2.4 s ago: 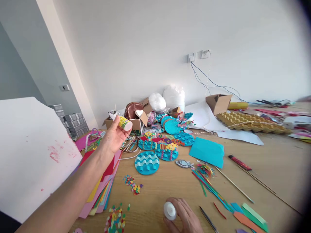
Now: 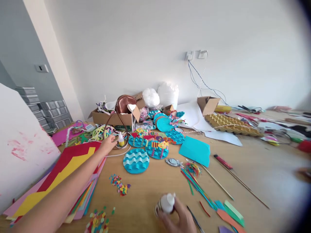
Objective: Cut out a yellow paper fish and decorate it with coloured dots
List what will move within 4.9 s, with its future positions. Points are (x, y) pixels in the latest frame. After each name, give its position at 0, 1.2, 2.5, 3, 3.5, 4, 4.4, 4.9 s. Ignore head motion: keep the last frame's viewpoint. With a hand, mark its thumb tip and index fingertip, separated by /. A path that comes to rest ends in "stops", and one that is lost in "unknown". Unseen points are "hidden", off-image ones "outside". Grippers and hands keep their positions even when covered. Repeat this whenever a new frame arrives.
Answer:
white glue bottle: (166, 205) (175, 209) (172, 215) (163, 232) outside (174, 221) (158, 225) (157, 229)
left hand: (119, 138)/(118, 136) outside outside outside/(162, 216) outside/(169, 219) outside outside outside
right hand: (159, 207)/(162, 200) (180, 229)/(174, 212) (174, 221)/(177, 209) outside/(165, 222) outside/(171, 228) (169, 225)/(170, 226) outside outside

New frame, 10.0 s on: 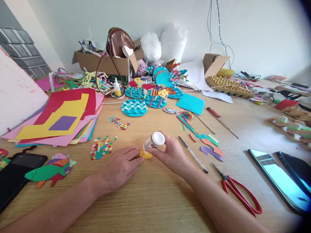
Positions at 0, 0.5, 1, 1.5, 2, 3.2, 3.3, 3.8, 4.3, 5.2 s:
white glue bottle: (154, 142) (156, 141) (157, 144) (158, 144) (158, 144) (158, 142) (155, 143) (154, 142) (156, 142) (167, 135)
right hand: (147, 148)/(153, 146) (149, 148)/(157, 146) (149, 152)/(156, 149) (151, 152)/(158, 150) (151, 152)/(156, 150) (150, 148)/(156, 147) (149, 148)/(155, 147) (147, 148)/(153, 147) (147, 148)/(152, 147) (166, 134)/(167, 136)

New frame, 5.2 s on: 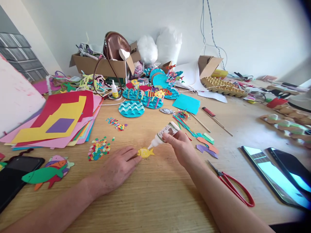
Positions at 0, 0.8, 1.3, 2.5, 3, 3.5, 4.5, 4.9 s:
white glue bottle: (164, 135) (159, 138) (159, 128) (172, 99) stops
pale wooden skewer: (200, 123) (200, 123) (200, 123) (200, 123) (202, 123) (206, 122) (193, 191) (197, 156)
left hand: (136, 164)/(142, 160) (169, 143)/(174, 129) (172, 131)/(168, 126) (127, 158)/(141, 156) (128, 157)/(141, 156) (127, 158)/(141, 158) (179, 163)/(180, 171) (138, 171)/(147, 175)
right hand: (162, 133)/(163, 135) (168, 127)/(164, 131) (161, 137)/(161, 129) (194, 112)/(195, 110) (205, 125)/(206, 122) (208, 127)/(209, 125) (180, 186)/(178, 181) (177, 146)/(173, 151)

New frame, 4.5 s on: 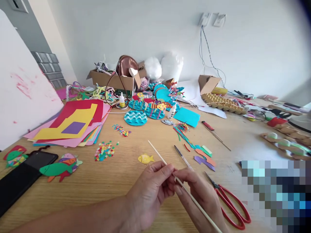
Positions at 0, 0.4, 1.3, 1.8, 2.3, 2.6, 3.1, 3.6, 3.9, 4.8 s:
pale wooden skewer: (182, 185) (187, 159) (171, 154) (172, 155) (172, 155) (171, 155) (170, 155) (172, 155) (176, 155) (175, 157)
left hand: (174, 164)/(174, 172) (139, 173)/(146, 178) (134, 163)/(142, 163) stops
right hand: (174, 186)/(172, 180) (173, 153)/(171, 157) (163, 156)/(160, 158) (164, 157)/(161, 159) (163, 156)/(160, 159) (163, 156)/(159, 159) (162, 156)/(158, 159) (163, 156)/(159, 158) (169, 157)/(165, 158) (166, 159)/(163, 161)

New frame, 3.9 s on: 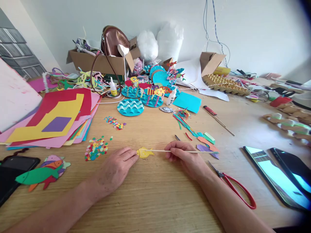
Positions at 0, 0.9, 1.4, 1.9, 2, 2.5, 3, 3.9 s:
right hand: (169, 150)/(166, 152) (166, 153)/(163, 155) (166, 154)/(162, 157) (165, 151)/(160, 153) (165, 152)/(160, 155) (166, 154)/(163, 157) (165, 152)/(161, 154) (164, 153)/(160, 155)

